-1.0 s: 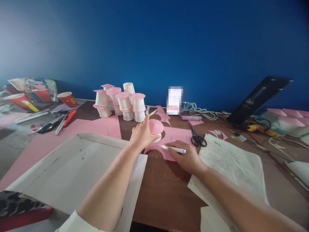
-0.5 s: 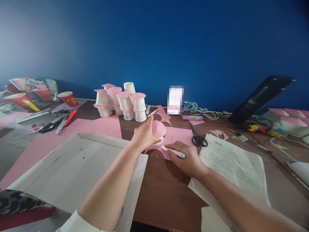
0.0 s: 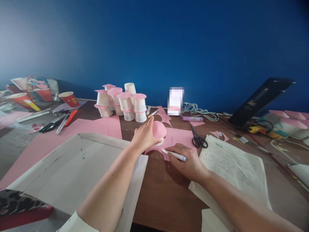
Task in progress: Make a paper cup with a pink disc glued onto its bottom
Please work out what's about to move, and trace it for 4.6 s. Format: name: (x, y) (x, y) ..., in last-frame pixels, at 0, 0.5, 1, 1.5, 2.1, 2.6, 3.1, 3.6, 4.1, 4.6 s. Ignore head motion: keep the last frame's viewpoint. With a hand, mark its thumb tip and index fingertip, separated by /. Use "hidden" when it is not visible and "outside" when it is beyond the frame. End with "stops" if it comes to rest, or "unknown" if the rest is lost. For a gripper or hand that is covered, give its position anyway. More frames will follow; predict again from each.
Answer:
white paper cup with pink disc: (159, 133) (156, 129) (133, 122) (136, 120) (134, 122) stops
white pen with purple end: (175, 155) (179, 152) (183, 148) (188, 141) (186, 141) (187, 141) (191, 138) (189, 139) stops
small purple pen cap: hidden hidden (145, 126) (145, 126) hidden hidden (168, 133) (168, 133) (173, 136) (176, 137)
left hand: (161, 140)/(155, 115) (158, 135)/(150, 113) (138, 124)/(121, 109) (142, 116)/(131, 103) (150, 126)/(147, 127) (148, 128)/(147, 130) (166, 134)/(168, 131) (167, 136)/(169, 133) (170, 137)/(172, 134) (172, 138)/(172, 138)
right hand: (172, 155)/(164, 151) (173, 151)/(167, 148) (176, 146)/(171, 142) (184, 138)/(180, 135) (182, 139)/(179, 139) (183, 138)/(180, 138) (187, 135)/(182, 136) (185, 136)/(181, 139) (183, 136)/(180, 140) (184, 135)/(179, 142)

